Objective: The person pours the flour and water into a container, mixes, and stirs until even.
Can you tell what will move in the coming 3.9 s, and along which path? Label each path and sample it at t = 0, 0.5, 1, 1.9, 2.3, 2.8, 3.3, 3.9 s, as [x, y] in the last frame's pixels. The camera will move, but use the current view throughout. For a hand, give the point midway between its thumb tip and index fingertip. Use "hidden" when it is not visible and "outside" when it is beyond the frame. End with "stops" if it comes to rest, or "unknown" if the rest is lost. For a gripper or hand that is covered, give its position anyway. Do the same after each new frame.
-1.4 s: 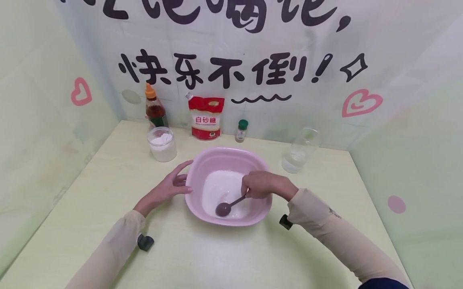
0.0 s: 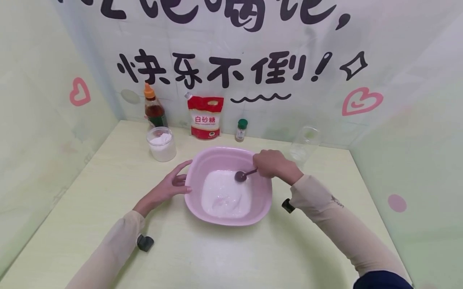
dark gray measuring spoon: [245, 175] [216, 201] [250, 181] [241, 204] [245, 172] [215, 197] [251, 178] [217, 174]
right hand: [263, 170] [235, 194] [267, 175] [253, 195] [262, 170] [232, 192] [266, 172] [232, 175]

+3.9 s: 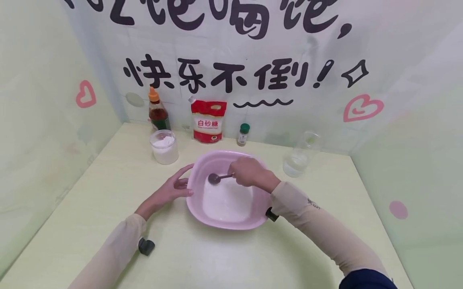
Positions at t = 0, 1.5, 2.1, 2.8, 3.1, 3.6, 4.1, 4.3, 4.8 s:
dark gray measuring spoon: [219, 177] [238, 201] [224, 206] [248, 197] [230, 207] [249, 203] [238, 203] [236, 209] [249, 184]
right hand: [234, 178] [254, 191] [240, 197] [261, 189] [245, 198] [263, 191] [252, 193] [251, 199] [266, 178]

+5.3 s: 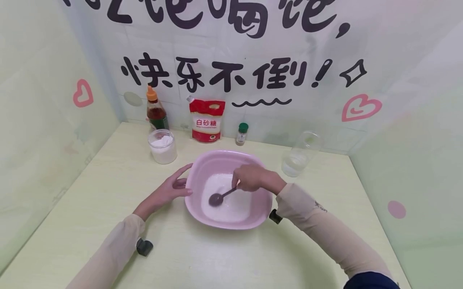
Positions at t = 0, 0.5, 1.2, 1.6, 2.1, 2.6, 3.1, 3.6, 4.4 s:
dark gray measuring spoon: [222, 196] [242, 186] [236, 207] [233, 185] [244, 195] [227, 197] [250, 192] [228, 191] [243, 188]
right hand: [238, 189] [258, 179] [250, 196] [250, 181] [259, 185] [243, 190] [267, 183] [243, 186] [259, 180]

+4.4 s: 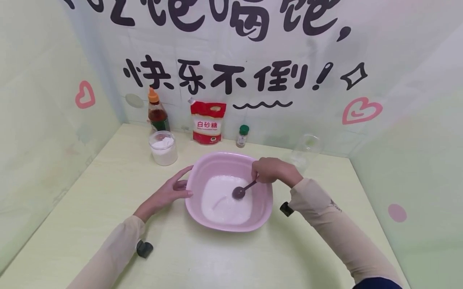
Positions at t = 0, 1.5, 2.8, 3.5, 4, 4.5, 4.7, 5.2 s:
dark gray measuring spoon: [244, 189] [224, 174] [230, 175] [244, 207] [228, 175] [216, 183] [213, 196] [248, 206]
right hand: [260, 182] [241, 173] [248, 172] [258, 196] [245, 175] [230, 182] [228, 189] [261, 191]

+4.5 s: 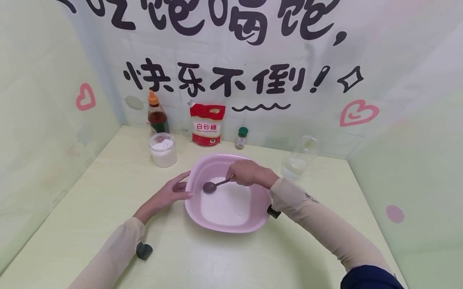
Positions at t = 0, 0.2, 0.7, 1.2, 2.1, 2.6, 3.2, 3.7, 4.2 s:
dark gray measuring spoon: [216, 185] [212, 197] [247, 207] [229, 185] [250, 182] [215, 191] [249, 183] [219, 181] [241, 209]
right hand: [229, 183] [227, 190] [259, 192] [244, 181] [259, 173] [230, 185] [262, 175] [234, 179] [255, 196]

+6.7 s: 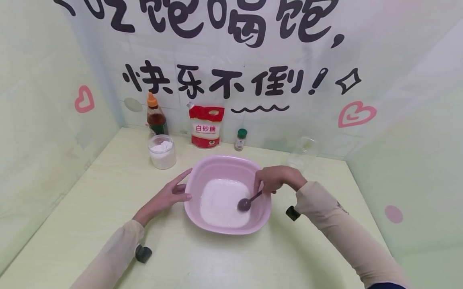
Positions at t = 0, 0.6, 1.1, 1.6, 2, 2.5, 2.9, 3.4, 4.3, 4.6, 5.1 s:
dark gray measuring spoon: [250, 201] [215, 187] [238, 213] [236, 177] [214, 193] [253, 198] [231, 176] [225, 211] [219, 181] [222, 211] [242, 178]
right hand: [262, 195] [226, 189] [249, 205] [249, 174] [227, 192] [263, 188] [246, 174] [238, 203] [231, 181] [236, 204] [255, 173]

